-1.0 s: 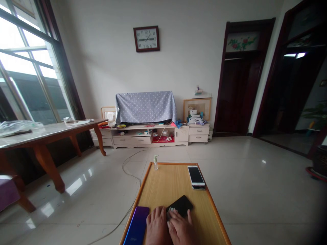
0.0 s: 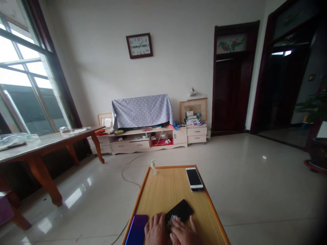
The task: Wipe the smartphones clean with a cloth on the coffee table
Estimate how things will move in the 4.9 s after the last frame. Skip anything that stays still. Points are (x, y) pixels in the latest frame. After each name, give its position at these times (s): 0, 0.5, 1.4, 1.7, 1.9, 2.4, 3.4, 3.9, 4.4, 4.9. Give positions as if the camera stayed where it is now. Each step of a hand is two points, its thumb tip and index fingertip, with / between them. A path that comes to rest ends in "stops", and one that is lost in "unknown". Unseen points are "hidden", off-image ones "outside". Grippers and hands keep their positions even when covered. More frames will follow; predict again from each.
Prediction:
small crumpled white cloth: (173, 220) (184, 211) (179, 215) (186, 205) (177, 215) (175, 213) (177, 206) (182, 200) (183, 202) (184, 198)
left hand: (168, 233)/(166, 215) (177, 231)/(169, 213) (174, 230)/(170, 213) (176, 229)/(170, 212) (172, 230)/(170, 212) (171, 229)/(170, 212) (173, 227)/(169, 212) (176, 227)/(170, 212) (177, 230)/(170, 213) (177, 231)/(170, 214)
right hand: (172, 233)/(167, 229) (184, 222)/(178, 218) (178, 225)/(173, 221) (182, 215)/(179, 211) (175, 228)/(171, 220) (173, 227)/(169, 217) (176, 217)/(171, 209) (179, 211)/(176, 203) (180, 211)/(176, 207) (181, 209)/(178, 202)

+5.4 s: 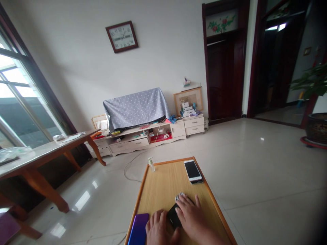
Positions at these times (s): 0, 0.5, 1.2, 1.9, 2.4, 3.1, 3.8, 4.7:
small crumpled white cloth: (179, 197) (185, 197) (180, 212) (181, 214) (181, 215) (184, 210) (188, 203) (180, 214)
right hand: (177, 209)/(173, 202) (181, 209)/(178, 202) (178, 226)/(174, 218) (179, 228)/(175, 221) (178, 231)/(174, 224) (182, 221)/(177, 215) (185, 216)/(182, 210) (179, 230)/(175, 225)

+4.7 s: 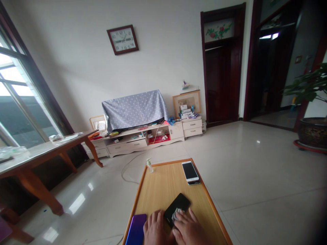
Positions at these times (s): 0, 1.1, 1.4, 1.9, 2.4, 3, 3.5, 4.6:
small crumpled white cloth: (177, 213) (175, 211) (180, 200) (178, 203) (175, 205) (174, 204) (173, 205) (175, 202)
right hand: (176, 228)/(172, 224) (172, 227)/(169, 218) (178, 211)/(175, 206) (177, 213)/(173, 208) (173, 217)/(170, 211) (173, 218)/(169, 210) (172, 219)/(168, 210) (174, 215)/(170, 207)

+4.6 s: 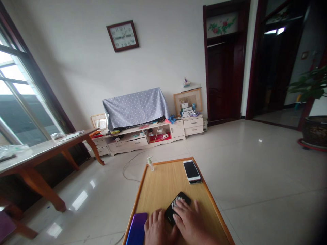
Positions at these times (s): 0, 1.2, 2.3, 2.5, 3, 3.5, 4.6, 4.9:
small crumpled white cloth: (177, 202) (176, 207) (179, 207) (177, 205) (177, 204) (180, 201) (181, 201) (176, 209)
right hand: (175, 215)/(172, 207) (175, 217)/(170, 215) (178, 215)/(173, 217) (177, 218)/(172, 211) (178, 218)/(172, 210) (179, 215)/(175, 206) (180, 212)/(176, 206) (177, 221)/(171, 214)

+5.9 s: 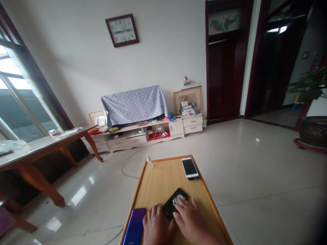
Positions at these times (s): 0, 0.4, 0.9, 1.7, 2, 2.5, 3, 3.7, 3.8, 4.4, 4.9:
small crumpled white cloth: (178, 199) (180, 194) (182, 193) (175, 193) (174, 196) (172, 196) (166, 205) (161, 214) (164, 218) (160, 212) (173, 199)
left hand: (170, 220)/(163, 206) (171, 220)/(164, 206) (171, 221)/(164, 206) (171, 220)/(165, 205) (171, 219)/(166, 205) (171, 219)/(165, 205) (167, 222)/(164, 208) (161, 228)/(160, 215) (162, 231)/(159, 215) (158, 227)/(159, 217) (163, 233)/(157, 218)
right hand: (176, 213)/(173, 204) (177, 207)/(175, 200) (178, 205)/(176, 199) (175, 204)/(171, 197) (174, 206)/(170, 198) (173, 207)/(168, 198) (168, 217)/(162, 210) (161, 226)/(157, 220) (162, 231)/(159, 227) (158, 226)/(156, 216) (169, 210)/(170, 203)

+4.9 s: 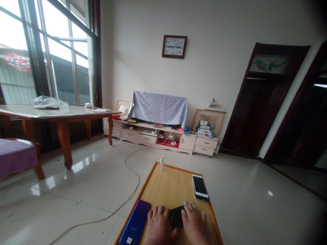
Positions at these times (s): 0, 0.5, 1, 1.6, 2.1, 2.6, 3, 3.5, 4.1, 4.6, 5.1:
small crumpled white cloth: (188, 205) (187, 205) (188, 208) (190, 211) (188, 212) (183, 215) (186, 215) (186, 215) (183, 215) (190, 212) (190, 211)
right hand: (183, 213)/(182, 207) (183, 212)/(181, 207) (184, 216)/(182, 210) (185, 217)/(183, 212) (184, 220)/(181, 214) (181, 224)/(177, 218) (182, 225)/(181, 216) (182, 225)/(180, 217) (181, 225)/(178, 218) (186, 220)/(183, 215) (187, 219)/(184, 214)

